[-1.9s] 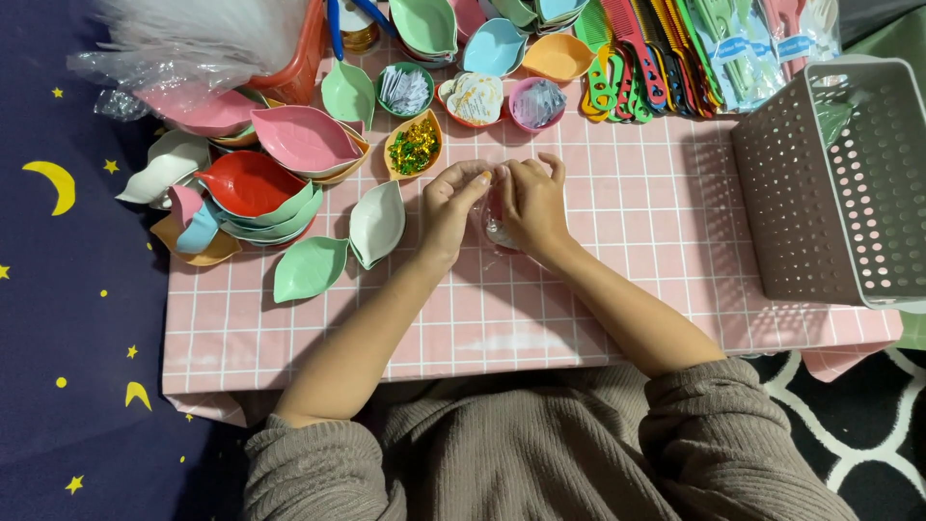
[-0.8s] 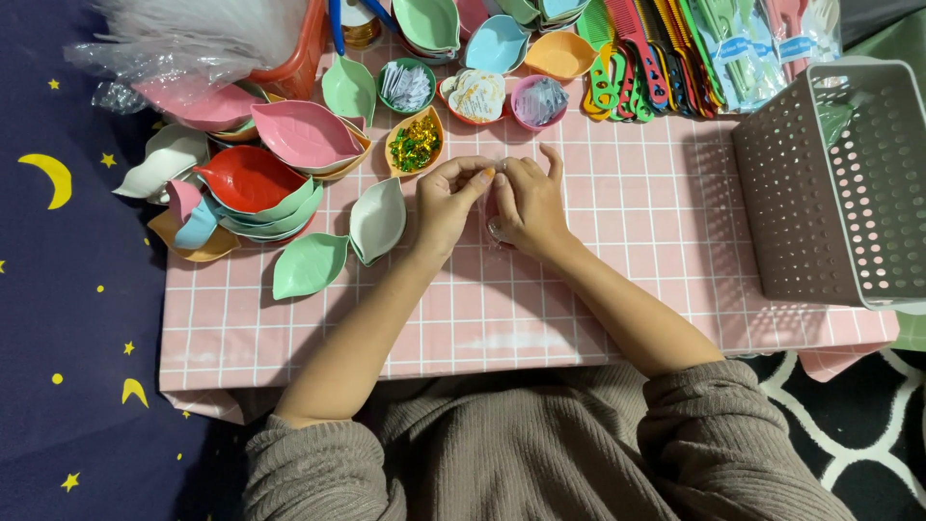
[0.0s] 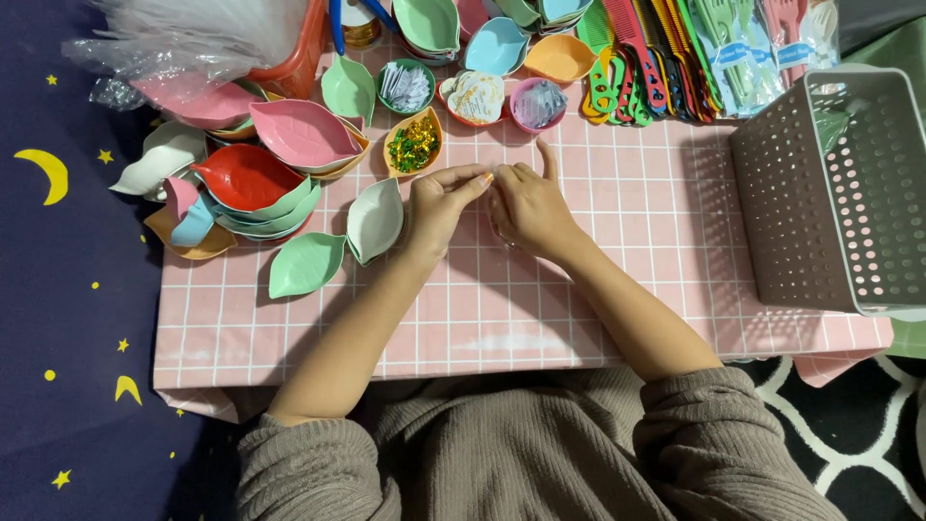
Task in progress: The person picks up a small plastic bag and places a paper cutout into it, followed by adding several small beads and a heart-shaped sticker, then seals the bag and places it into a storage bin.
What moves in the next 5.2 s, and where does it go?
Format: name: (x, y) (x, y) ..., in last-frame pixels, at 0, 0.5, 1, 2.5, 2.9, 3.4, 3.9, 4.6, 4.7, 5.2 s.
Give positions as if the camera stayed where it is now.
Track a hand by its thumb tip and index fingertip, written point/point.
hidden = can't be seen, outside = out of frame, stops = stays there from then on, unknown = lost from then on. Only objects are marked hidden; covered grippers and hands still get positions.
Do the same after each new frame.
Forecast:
clear plastic bag with pink leaf dish and heart sticker: (499, 224) (540, 211) (538, 212) (527, 226) (528, 225) (527, 219) (523, 223) stops
left hand: (491, 175)/(489, 164) (420, 138)/(429, 136) (416, 125)/(420, 121) (484, 165)/(489, 168) (499, 180)/(506, 179) (471, 154)/(473, 160) (422, 126)/(427, 124) (407, 155)/(412, 150) stops
right hand: (490, 194)/(491, 180) (538, 168)/(540, 176) (533, 175)/(536, 186) (521, 177)/(504, 181) (509, 181)/(506, 175) (507, 179)/(507, 170) (505, 181)/(504, 173) stops

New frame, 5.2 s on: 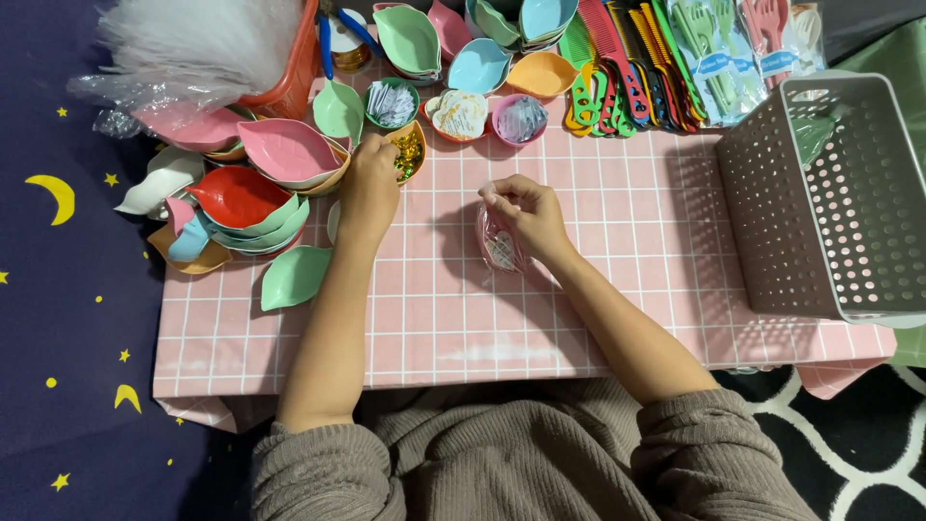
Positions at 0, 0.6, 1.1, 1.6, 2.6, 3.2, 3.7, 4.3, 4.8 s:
clear plastic bag with pink leaf dish and heart sticker: (498, 237) (497, 239) (499, 240) (495, 236) (509, 246) (508, 247) (505, 244) (482, 239) (474, 236)
gold twist tie: hidden (399, 158) (456, 179) (471, 197) (485, 225) (484, 222) (481, 205) (466, 198) (459, 196)
left hand: (398, 170)/(396, 161) (406, 158)/(401, 157) (453, 176)/(442, 168) (478, 193)/(468, 186) (495, 223)/(493, 187) (490, 222)/(488, 212) (486, 202)/(484, 198) (466, 195)/(455, 177) (458, 194)/(456, 182)
right hand: (479, 199)/(480, 192) (476, 201)/(477, 193) (479, 198)/(479, 190) (484, 195)/(488, 189) (481, 220)/(489, 192) (482, 221)/(491, 168) (487, 203)/(503, 166) (481, 210)/(498, 190) (472, 218)/(463, 195)

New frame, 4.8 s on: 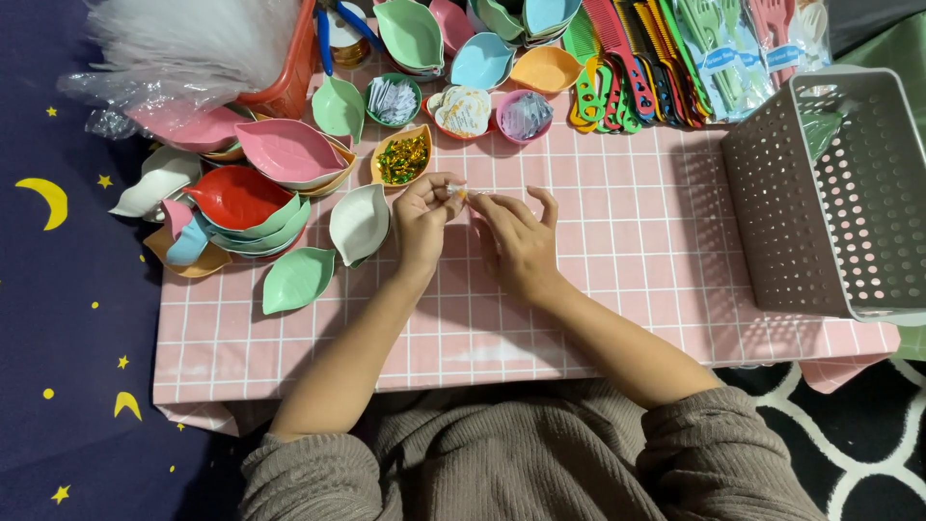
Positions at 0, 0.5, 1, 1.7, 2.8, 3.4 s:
clear plastic bag with pink leaf dish and heart sticker: (480, 236) (475, 233) (479, 241) (489, 259) (497, 239) (498, 230)
gold twist tie: (464, 195) (463, 195) (480, 195) (499, 216) (510, 196) (503, 180)
left hand: (462, 193)/(461, 181) (464, 190)/(470, 175) (475, 195)/(458, 162) (498, 228)/(499, 184) (500, 215)/(501, 192) (496, 200)/(497, 185)
right hand: (480, 218)/(471, 195) (492, 230)/(462, 209) (498, 201)/(498, 181) (501, 202)/(505, 211) (525, 171)/(521, 166) (500, 190)/(503, 172)

